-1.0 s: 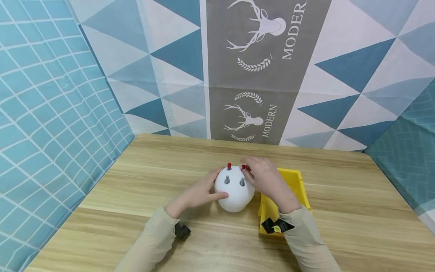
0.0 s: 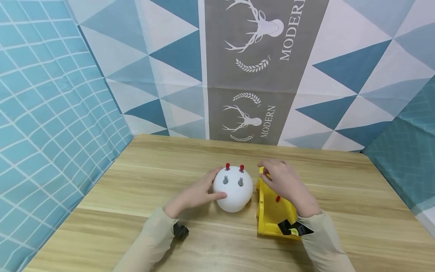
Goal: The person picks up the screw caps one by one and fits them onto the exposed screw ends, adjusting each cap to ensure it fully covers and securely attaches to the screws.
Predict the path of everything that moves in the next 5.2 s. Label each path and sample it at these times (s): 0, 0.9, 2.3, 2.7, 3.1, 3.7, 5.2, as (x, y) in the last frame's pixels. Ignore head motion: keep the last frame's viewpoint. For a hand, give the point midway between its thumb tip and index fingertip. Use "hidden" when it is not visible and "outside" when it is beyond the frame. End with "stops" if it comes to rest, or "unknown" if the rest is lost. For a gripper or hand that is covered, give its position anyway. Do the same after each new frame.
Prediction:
right hand: (256, 172) (265, 182) (268, 201) (269, 206) (272, 206) (271, 207) (268, 196)

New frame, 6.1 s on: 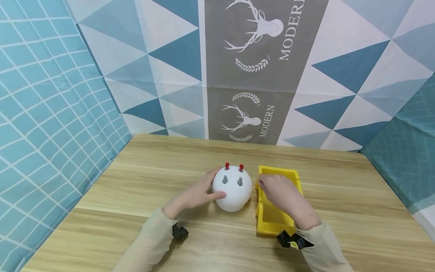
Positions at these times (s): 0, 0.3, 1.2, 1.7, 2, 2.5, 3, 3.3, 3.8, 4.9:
red screw cap: hidden hidden (248, 178) (248, 179) (248, 175) (237, 174) (229, 175) stops
right hand: (256, 188) (251, 184) (246, 182) (243, 181) (242, 177) (233, 177) (225, 176) stops

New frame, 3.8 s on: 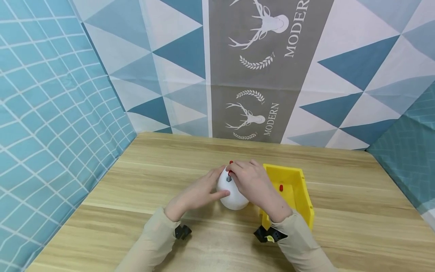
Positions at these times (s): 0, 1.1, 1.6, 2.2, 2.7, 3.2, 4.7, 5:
right hand: (224, 174) (227, 174) (226, 175) (227, 175) (239, 171) (252, 172) (272, 191) (272, 193)

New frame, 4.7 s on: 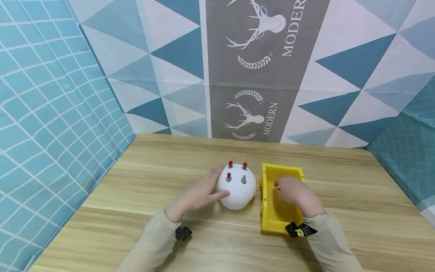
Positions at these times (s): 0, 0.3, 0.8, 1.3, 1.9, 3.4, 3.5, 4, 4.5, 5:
red screw cap: hidden (277, 191) hidden hidden hidden (271, 181) (270, 180) (267, 176) (259, 174) (252, 174)
right hand: (272, 190) (271, 193) (273, 198) (273, 196) (273, 196) (270, 184) (269, 184) (264, 180) (255, 176) (249, 176)

